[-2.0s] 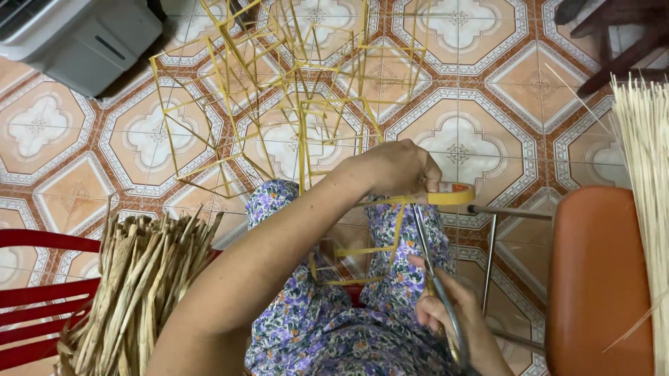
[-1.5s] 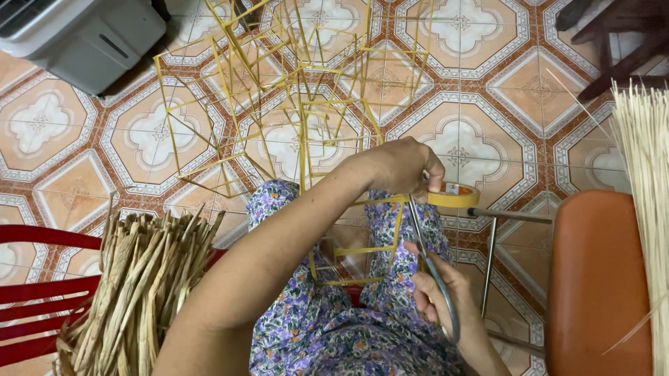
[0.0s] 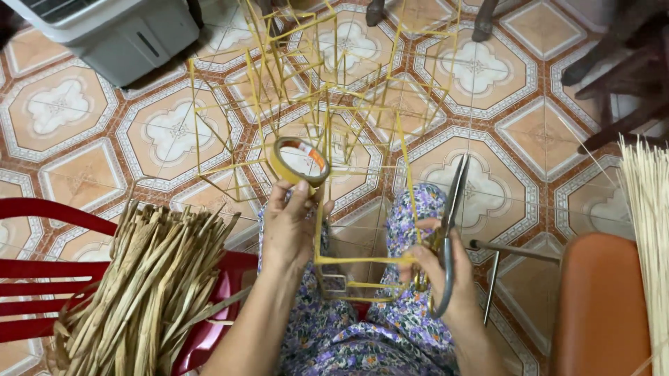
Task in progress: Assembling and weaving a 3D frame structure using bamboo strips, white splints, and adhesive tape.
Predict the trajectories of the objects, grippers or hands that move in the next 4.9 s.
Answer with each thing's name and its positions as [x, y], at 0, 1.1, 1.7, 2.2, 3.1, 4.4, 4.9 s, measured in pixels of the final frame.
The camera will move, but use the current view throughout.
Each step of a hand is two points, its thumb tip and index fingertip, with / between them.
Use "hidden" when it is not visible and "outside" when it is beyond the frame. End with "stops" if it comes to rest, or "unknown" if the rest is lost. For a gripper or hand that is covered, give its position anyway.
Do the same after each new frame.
large metal scissors: [445, 235] [462, 268] [414, 211] [404, 200] [438, 201] [396, 192] [498, 189]
yellow tape roll: [299, 163] [294, 227] [361, 225] [360, 217] [443, 209] [356, 209] [426, 220]
yellow box-shaped frame: [364, 198] [361, 208] [364, 208] [371, 209] [362, 211] [317, 204] [387, 228]
left hand: [302, 182]/[298, 183] [307, 259]/[303, 253] [316, 219]/[317, 205] [323, 206]/[324, 200] [323, 209]/[305, 192] [313, 225]/[302, 241] [362, 216]/[357, 225]
right hand: [419, 245]/[419, 227] [435, 281]/[439, 270] [387, 224]/[384, 208] [381, 210]/[380, 195] [426, 215]/[435, 188] [375, 229]/[373, 184] [467, 220]/[463, 189]

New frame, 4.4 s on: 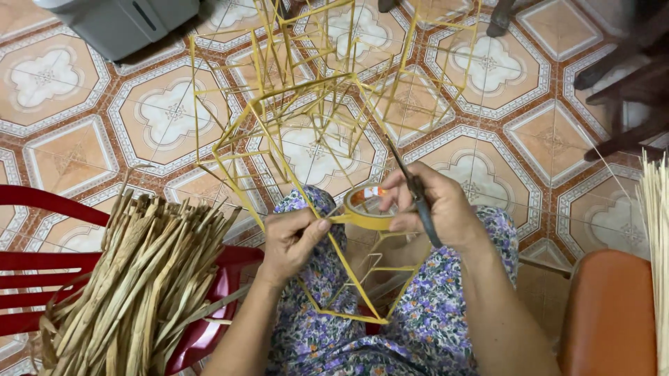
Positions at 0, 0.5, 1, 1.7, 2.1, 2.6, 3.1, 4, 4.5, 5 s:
large metal scissors: [416, 191] [524, 195] [509, 199] [506, 229] [511, 234] [470, 212] [453, 209] [478, 228] [481, 218] [500, 198]
yellow tape roll: [373, 207] [444, 221] [425, 223] [464, 240] [510, 247] hidden hidden [439, 240] [430, 235] [476, 225]
yellow box-shaped frame: [329, 198] [401, 226] [414, 215] [401, 207] [401, 204] [397, 201] [391, 201] [406, 240] [376, 228] [374, 228]
left hand: [326, 220]/[313, 236] [378, 215]/[371, 223] [349, 195]/[344, 200] [341, 198]/[338, 203] [335, 189]/[335, 195] [344, 188]/[336, 178] [371, 207]/[382, 182] [389, 231]/[401, 227] [380, 222]/[376, 214] [366, 223]/[360, 230]
right hand: [392, 229]/[392, 181] [488, 224]/[485, 192] [465, 222]/[465, 192] [471, 251]/[473, 227] [491, 247]/[512, 218] [476, 235]/[485, 203] [468, 241]/[465, 201] [449, 243]/[454, 213] [454, 239]/[452, 206] [474, 218]/[479, 191]

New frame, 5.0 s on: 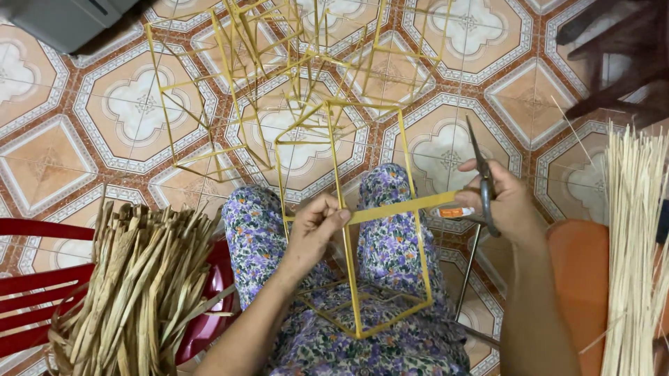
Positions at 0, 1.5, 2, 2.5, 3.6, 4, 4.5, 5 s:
large metal scissors: [484, 175] [408, 187] [413, 190] [414, 188] [396, 254] [394, 251] [404, 234] [376, 188]
yellow tape roll: [460, 206] [386, 204] [403, 203] [400, 197] [408, 197] [410, 193] [438, 144] [296, 164]
yellow box-shaped frame: [355, 217] [329, 207] [332, 208] [327, 208] [325, 206] [325, 206] [328, 197] [328, 197]
left hand: [346, 214]/[341, 221] [309, 217]/[301, 214] [351, 210]/[361, 192] [379, 182]/[385, 169] [377, 200]/[390, 191] [379, 201]/[389, 190] [407, 180]/[417, 172] [300, 206]/[296, 194]
right hand: [458, 198]/[462, 170] [388, 201]/[388, 176] [395, 206]/[399, 179] [395, 202]/[406, 173] [384, 258]/[372, 243] [383, 254]/[368, 243] [392, 242]/[385, 234] [360, 191]/[368, 166]

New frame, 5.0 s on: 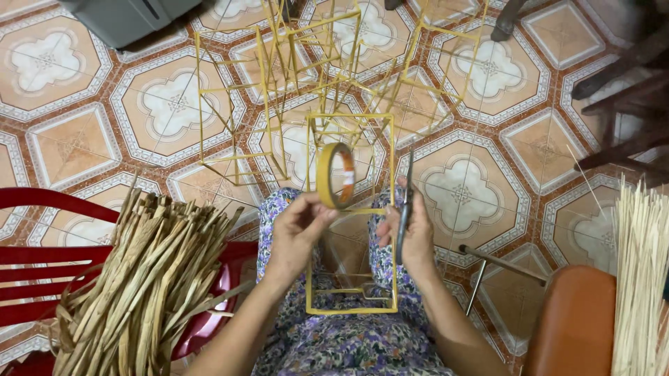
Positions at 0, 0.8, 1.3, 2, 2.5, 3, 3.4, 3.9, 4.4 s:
large metal scissors: [406, 209] [584, 329] [609, 357] stops
yellow tape roll: [336, 175] [367, 230] [401, 253] [413, 274] outside hidden hidden hidden hidden
yellow box-shaped frame: [351, 213] [351, 213] [351, 213] [351, 213] [331, 207] [413, 206] [406, 194] [413, 211] [417, 205]
left hand: [333, 215]/[331, 203] [348, 268]/[350, 248] [378, 288]/[385, 267] [368, 271]/[377, 249] [310, 270]/[318, 258] [375, 262]/[389, 247] [369, 252]/[384, 236] [392, 237]/[393, 219] [167, 248]/[169, 240]
right hand: [388, 210]/[398, 188] [564, 336]/[584, 324] [586, 368]/[621, 364] [441, 290]/[429, 289] outside outside [394, 270]/[385, 252] [402, 266]/[397, 254] [425, 246]/[422, 235]

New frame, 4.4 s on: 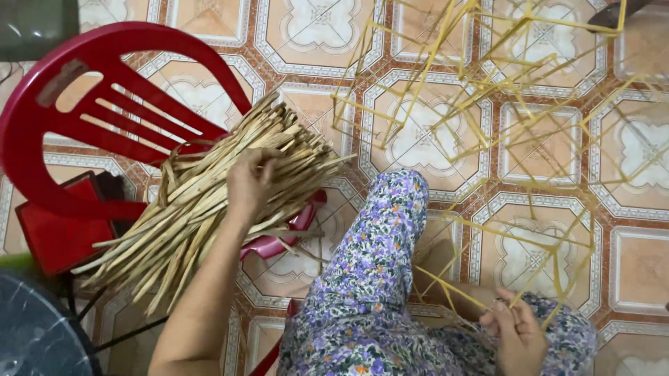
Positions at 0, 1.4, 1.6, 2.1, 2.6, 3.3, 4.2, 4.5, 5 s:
yellow box-shaped frame: [507, 261] [564, 280] [552, 308] [524, 269] [507, 265] [525, 267] stops
dried tan strip: [261, 155] [362, 113] [439, 178] [431, 197] [428, 218] [477, 291] [482, 288] [501, 282] [483, 277]
left hand: [274, 164]/[278, 158] [365, 146]/[371, 158] [463, 172]/[461, 187] [441, 205]/[449, 204] [441, 214]/[446, 212] [477, 295]/[487, 304] [496, 283]/[496, 274] [509, 296]/[511, 285] [486, 274]/[484, 270]
right hand: [498, 306]/[498, 293] outside/[630, 367] outside/[650, 374] [640, 287]/[623, 278] [595, 278]/[602, 265] [529, 312]/[526, 288] [503, 289]/[502, 282] [495, 280]/[495, 276] [494, 275]/[495, 269]

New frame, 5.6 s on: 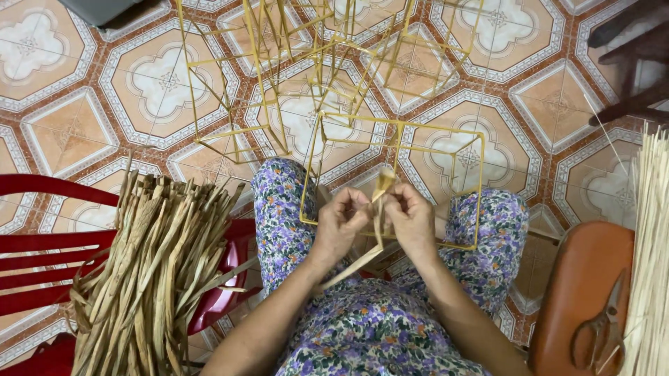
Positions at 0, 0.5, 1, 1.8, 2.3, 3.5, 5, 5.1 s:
dried tan strip: [377, 221] [379, 218] [356, 204] hidden hidden [355, 238] [349, 238] [354, 237]
split-off piece of tan strip: hidden hidden [445, 182] [603, 279] outside hidden hidden hidden
small tied bundle of white splints: hidden hidden hidden hidden hidden [648, 312] outside outside
left hand: [372, 208]/[368, 207] [375, 204]/[375, 203] [316, 186]/[321, 189] unknown
right hand: [388, 197]/[385, 196] [384, 205]/[382, 197] [442, 182]/[438, 180] unknown

